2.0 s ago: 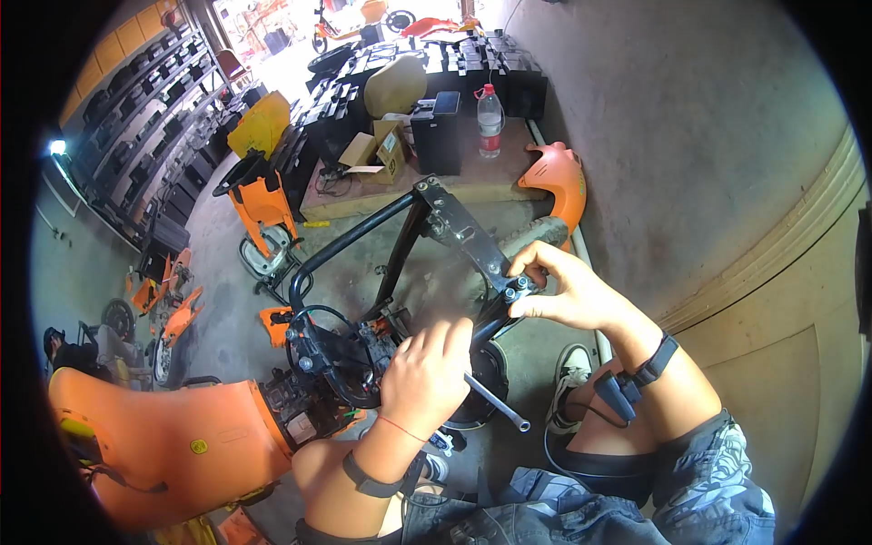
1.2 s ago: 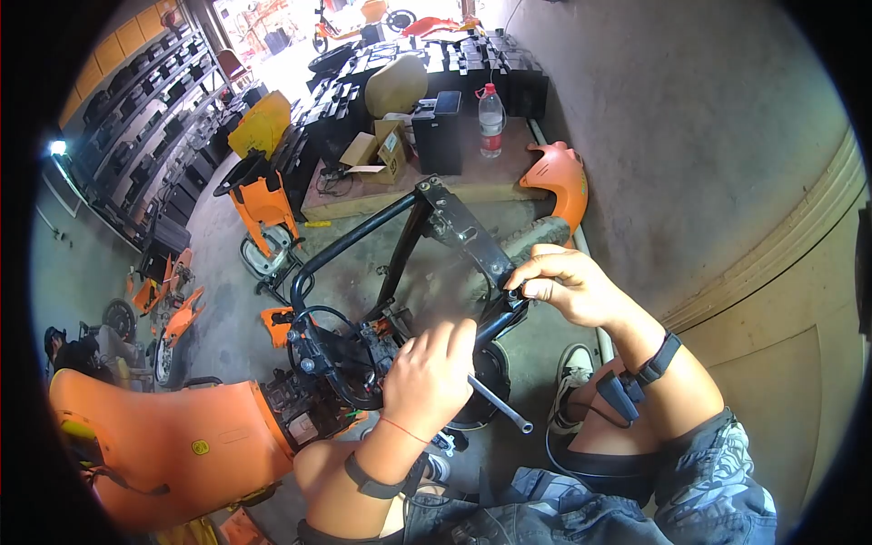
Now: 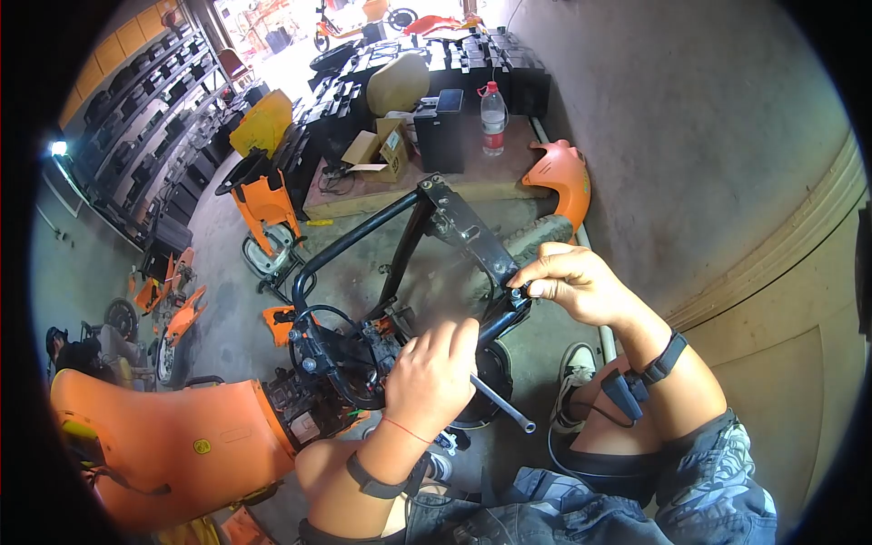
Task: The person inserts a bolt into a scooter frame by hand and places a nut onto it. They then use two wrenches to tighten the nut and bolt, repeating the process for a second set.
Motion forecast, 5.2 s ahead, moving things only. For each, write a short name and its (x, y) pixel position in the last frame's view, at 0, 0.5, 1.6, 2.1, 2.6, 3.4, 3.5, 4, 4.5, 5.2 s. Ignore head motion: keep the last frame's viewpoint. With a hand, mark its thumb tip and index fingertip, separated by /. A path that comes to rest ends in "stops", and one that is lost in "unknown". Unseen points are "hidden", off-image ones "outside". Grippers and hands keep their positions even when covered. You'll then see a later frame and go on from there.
silver ring wrench: (496, 398) (496, 398) (497, 397) (490, 383) (525, 335) (539, 331) (535, 330) (534, 329) (552, 326) (564, 267)
small metal bolt: (526, 286) (567, 257) hidden hidden hidden hidden hidden hidden hidden hidden
right hand: (529, 293)/(515, 282) (573, 221)/(553, 237) (513, 302)/(518, 289) (495, 409)/(504, 379) (549, 356)/(547, 373) (553, 343)/(544, 377) (545, 346)/(536, 380) (542, 349)/(543, 381) (567, 354)/(584, 370) (588, 230)/(588, 238)

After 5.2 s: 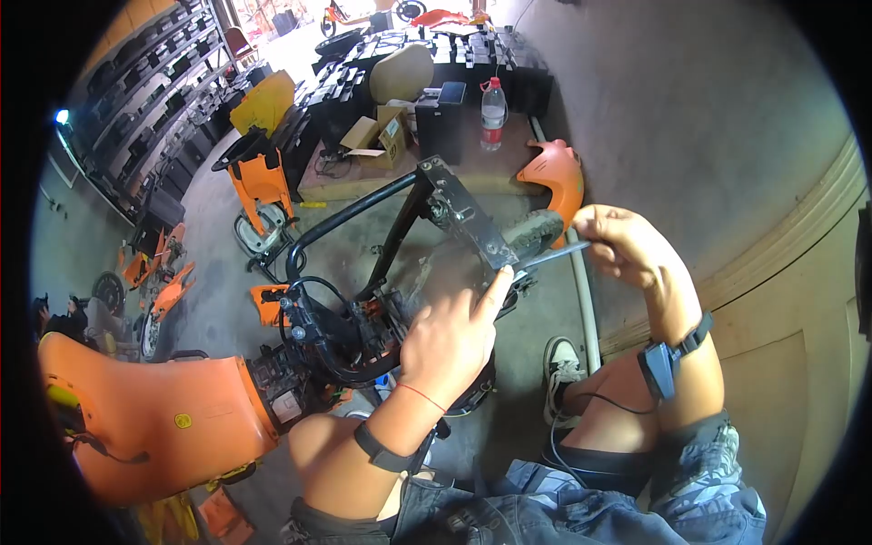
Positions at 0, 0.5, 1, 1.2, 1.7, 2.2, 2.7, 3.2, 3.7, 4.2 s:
silver ring wrench: (555, 253) (484, 254) (479, 272) (477, 280) (472, 300) (505, 335) (554, 299) (513, 222) (517, 263) (520, 321)
left hand: (485, 320)/(503, 268) (476, 327)/(499, 276) (475, 323)/(500, 276) (477, 320)/(498, 278) (494, 324)/(500, 282) (456, 332)/(471, 312) (475, 308)/(499, 267) (479, 315)/(506, 273) (496, 318)/(503, 277) (487, 336)/(508, 302)
right hand: (580, 220)/(579, 227) (396, 217)/(418, 202) (429, 193)/(457, 186) (421, 211)/(440, 208) (418, 348)/(426, 337) (492, 399)/(505, 381) (594, 332)/(589, 321) (510, 184)/(508, 173) (403, 308)/(419, 315) (538, 390)/(518, 376)

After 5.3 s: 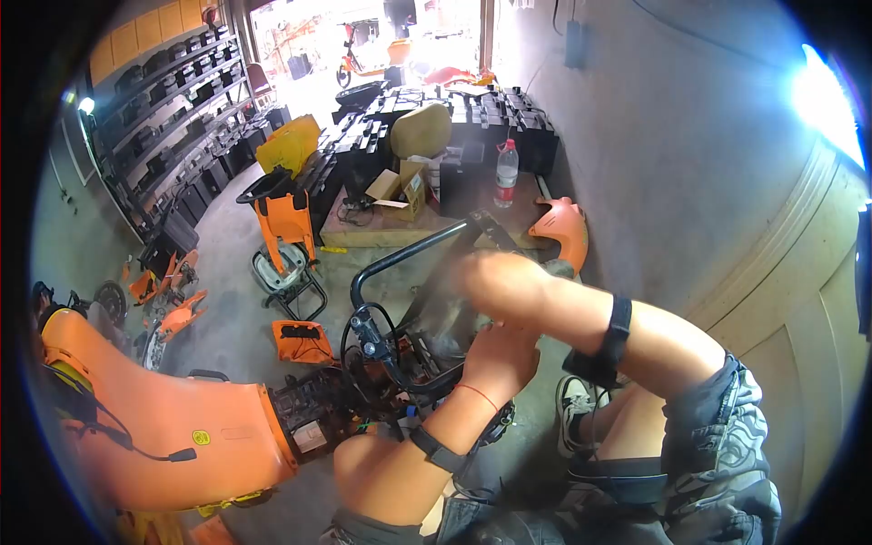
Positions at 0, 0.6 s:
right hand: (478, 294)/(471, 286) (594, 390)/(576, 372)

